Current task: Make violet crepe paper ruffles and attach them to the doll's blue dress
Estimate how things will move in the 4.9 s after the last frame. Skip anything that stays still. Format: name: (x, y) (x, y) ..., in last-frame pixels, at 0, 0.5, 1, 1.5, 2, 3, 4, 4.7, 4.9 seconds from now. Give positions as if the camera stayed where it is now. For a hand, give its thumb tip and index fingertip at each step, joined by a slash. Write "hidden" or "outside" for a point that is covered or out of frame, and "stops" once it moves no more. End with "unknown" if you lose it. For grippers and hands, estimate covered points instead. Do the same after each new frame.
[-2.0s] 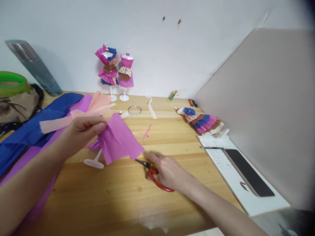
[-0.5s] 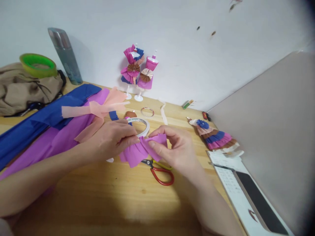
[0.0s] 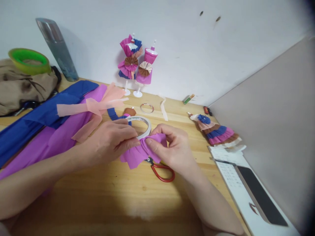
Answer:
left hand: (141, 139)/(127, 148) (140, 138)/(125, 149) (140, 139)/(127, 149) (138, 135)/(126, 146) (137, 133)/(125, 144) (139, 134)/(125, 144) (140, 137)/(128, 146) (137, 133)/(128, 142) (138, 134)/(130, 141)

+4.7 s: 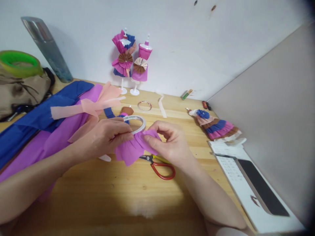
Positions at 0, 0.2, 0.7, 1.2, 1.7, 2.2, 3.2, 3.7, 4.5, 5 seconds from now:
violet crepe paper ruffle: (137, 146) (137, 145) (137, 145) (138, 143) (138, 143) (138, 143) (138, 144) (138, 146) (142, 150) (142, 129)
white tape roll: (133, 125) (133, 125) (134, 125) (134, 124) (133, 124) (134, 123) (134, 123) (134, 123) (136, 128) (120, 116)
left hand: (133, 133)/(125, 142) (134, 133)/(126, 141) (134, 134)/(126, 143) (134, 135)/(125, 143) (133, 134)/(124, 141) (133, 134)/(123, 141) (130, 131)/(120, 140) (131, 133)/(124, 140) (136, 138)/(123, 146) (127, 115)/(120, 128)
right hand: (144, 135)/(149, 141) (144, 134)/(148, 140) (141, 134)/(147, 140) (140, 137)/(144, 138) (144, 132)/(150, 135) (143, 131)/(149, 134) (147, 128)/(152, 134) (145, 132)/(149, 134) (143, 131)/(152, 134) (171, 120)/(143, 127)

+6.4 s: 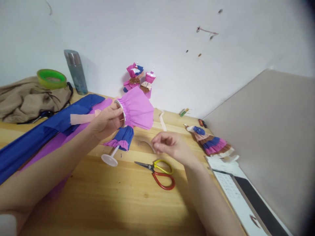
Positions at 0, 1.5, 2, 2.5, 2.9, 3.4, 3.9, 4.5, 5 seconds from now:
violet crepe paper ruffle: hidden (145, 94) (150, 99) (151, 103) stops
white tape roll: hidden (131, 102) (134, 106) (137, 109) stops
red and yellow handled scissors: (157, 172) (157, 145) (155, 133) stops
right hand: (153, 146)/(154, 146) (155, 160)/(146, 140) (144, 129)/(144, 127) (148, 128)/(147, 128) (149, 128)/(146, 128) (147, 127)/(147, 128) (147, 128)/(147, 130) (147, 127)/(147, 131) (150, 126)/(147, 130)

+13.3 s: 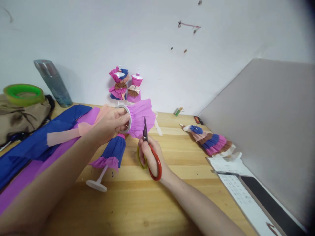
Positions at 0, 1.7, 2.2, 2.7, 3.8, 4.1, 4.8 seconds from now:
left hand: (137, 118)/(130, 121) (136, 122)/(131, 124) (135, 123)/(128, 124) (137, 130)/(130, 129) stops

